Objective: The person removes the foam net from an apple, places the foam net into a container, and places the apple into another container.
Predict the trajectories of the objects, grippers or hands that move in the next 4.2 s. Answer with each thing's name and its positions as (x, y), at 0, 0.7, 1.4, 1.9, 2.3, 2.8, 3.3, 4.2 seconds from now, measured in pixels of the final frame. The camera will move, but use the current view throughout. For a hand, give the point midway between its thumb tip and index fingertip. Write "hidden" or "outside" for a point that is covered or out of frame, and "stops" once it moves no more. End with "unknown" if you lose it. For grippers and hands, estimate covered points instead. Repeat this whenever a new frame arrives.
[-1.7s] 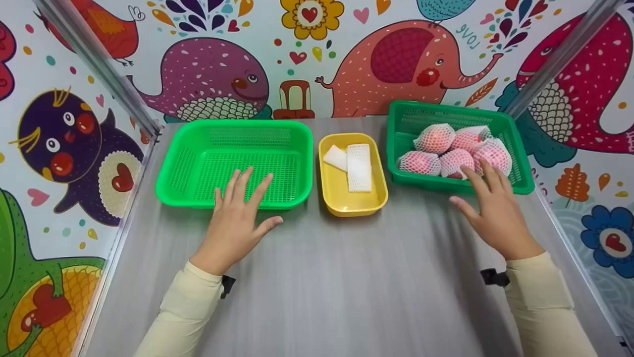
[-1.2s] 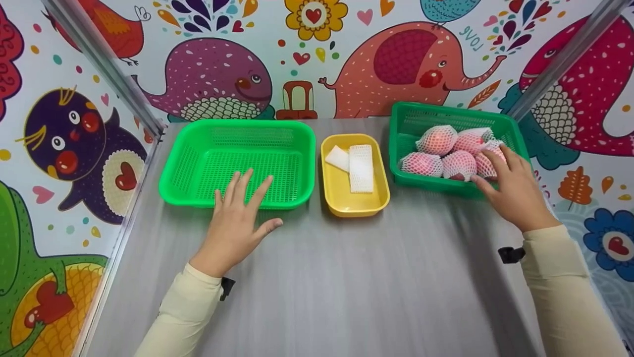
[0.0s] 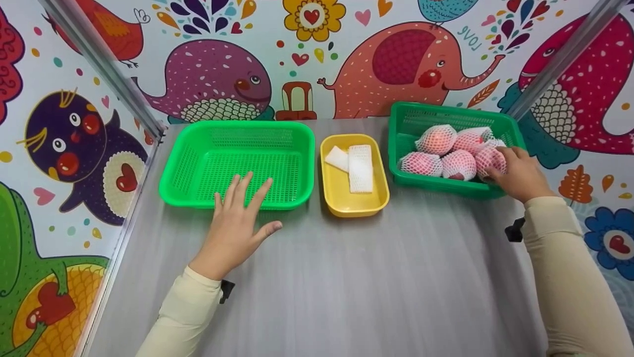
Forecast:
red apple: (490, 162) (488, 159) (487, 163) (494, 154) (473, 151) (440, 177) (414, 215) (374, 248)
white foam net: (490, 160) (488, 157) (487, 162) (496, 152) (474, 149) (440, 176) (414, 213) (374, 248)
right hand: (489, 161) (485, 163) (483, 166) (489, 153) (469, 152) (436, 180) (409, 214) (371, 245)

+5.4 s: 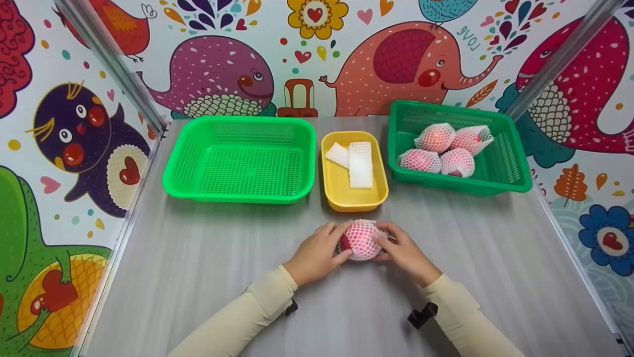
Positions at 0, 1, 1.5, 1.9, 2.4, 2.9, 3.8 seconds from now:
red apple: (361, 240) (357, 244) (355, 245) (354, 245) (351, 246) (348, 247) (338, 246)
right hand: (371, 235) (361, 241) (358, 243) (363, 243) (365, 241) (362, 240) (371, 226)

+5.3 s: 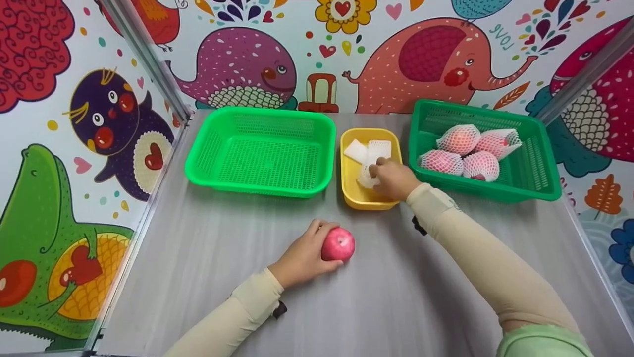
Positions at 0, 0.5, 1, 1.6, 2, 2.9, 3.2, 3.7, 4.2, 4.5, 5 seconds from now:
red apple: (338, 244) (329, 201) (275, 152) (237, 164) stops
left hand: (341, 249) (329, 206) (276, 154) (237, 165) (237, 167) (274, 150) (296, 161) (319, 185) (329, 206) (338, 205) (343, 196)
right hand: (371, 188) (368, 195) (366, 197) (366, 197) (366, 197) (383, 185) (411, 168) (464, 146) (473, 161) (470, 167) (473, 161)

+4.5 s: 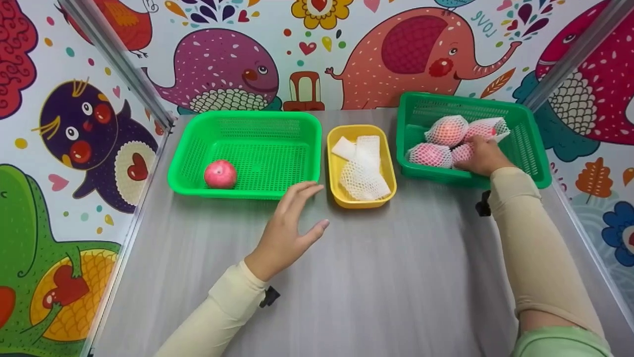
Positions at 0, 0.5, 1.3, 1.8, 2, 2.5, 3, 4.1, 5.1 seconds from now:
red apple: (464, 155) (467, 152) (434, 154) (411, 174) (405, 182) (382, 212) (365, 231) (366, 238) (377, 240)
white foam net: (463, 155) (466, 152) (433, 155) (410, 175) (404, 183) (382, 213) (365, 232) (366, 239) (377, 241)
left hand: (324, 208) (329, 197) (323, 211) (316, 221) (320, 225) (322, 231) (324, 233) (332, 236) (336, 238)
right hand: (459, 158) (462, 152) (429, 153) (406, 176) (400, 186) (378, 216) (362, 235) (367, 242) (374, 237)

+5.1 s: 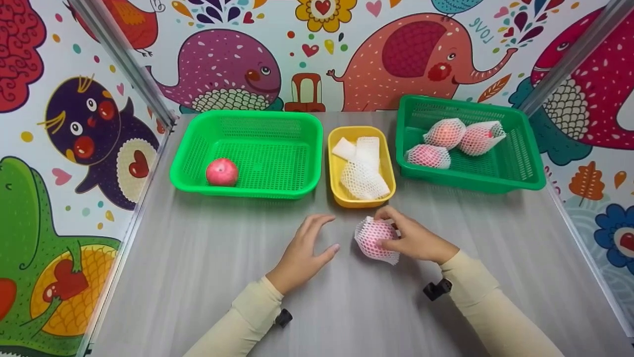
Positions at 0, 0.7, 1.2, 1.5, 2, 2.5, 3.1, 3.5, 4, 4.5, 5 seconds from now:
red apple: (376, 238) (367, 238) (361, 241) (359, 240) (357, 241) (353, 242) stops
white foam net: (376, 239) (367, 239) (361, 241) (358, 240) (357, 241) (358, 242) (361, 242) (364, 241) (370, 237) (376, 229) (373, 195)
left hand: (337, 236) (343, 238) (344, 242) (341, 239) (344, 245) (347, 245) stops
right hand: (374, 235) (363, 234) (358, 236) (357, 243) (356, 243) (356, 245) (359, 245) (362, 243) (372, 234) (377, 225) (380, 195)

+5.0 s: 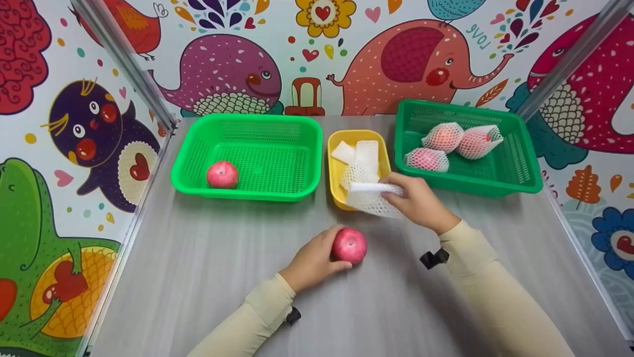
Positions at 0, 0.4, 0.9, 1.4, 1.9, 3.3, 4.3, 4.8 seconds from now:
red apple: (349, 246) (350, 247) (350, 247) (350, 246) (350, 245) (317, 190) (272, 168) (270, 168)
white foam net: (372, 197) (366, 168) (346, 180) (340, 182) (340, 182) (341, 180) (341, 184) (347, 185)
right hand: (379, 197) (371, 173) (351, 187) (337, 193) (337, 200) (335, 201) (340, 196) (356, 183)

